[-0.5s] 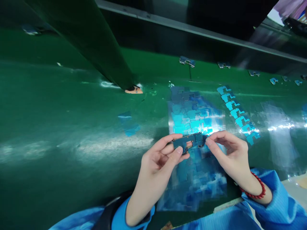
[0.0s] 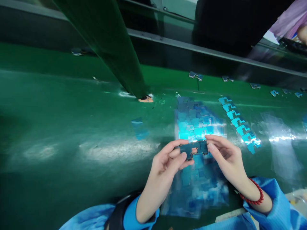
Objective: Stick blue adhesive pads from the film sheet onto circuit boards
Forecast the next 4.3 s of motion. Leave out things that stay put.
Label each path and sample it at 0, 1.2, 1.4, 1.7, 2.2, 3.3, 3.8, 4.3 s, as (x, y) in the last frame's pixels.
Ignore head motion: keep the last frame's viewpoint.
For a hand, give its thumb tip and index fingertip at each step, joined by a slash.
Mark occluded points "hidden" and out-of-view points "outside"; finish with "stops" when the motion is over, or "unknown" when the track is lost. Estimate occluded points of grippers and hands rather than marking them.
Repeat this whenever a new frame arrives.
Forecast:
small dark circuit board with blue pad: (194, 149) (199, 157) (200, 159) (201, 158) (205, 155) (230, 86) stops
clear film sheet of blue adhesive pads: (198, 160) (198, 160) (198, 160) (198, 160) (198, 160) (198, 160) (203, 166) (206, 170)
left hand: (159, 150)/(158, 142) (166, 156)/(160, 148) (168, 158)/(159, 149) (165, 160)/(166, 146) (159, 150)/(165, 145) (160, 154)/(160, 152) (151, 144)/(149, 136) (171, 162)/(170, 153)
right hand: (177, 145)/(175, 138) (166, 158)/(168, 138) (169, 159)/(169, 142) (172, 160)/(173, 141) (172, 157)/(172, 141) (158, 124)/(159, 121) (172, 154)/(167, 137) (171, 165)/(171, 151)

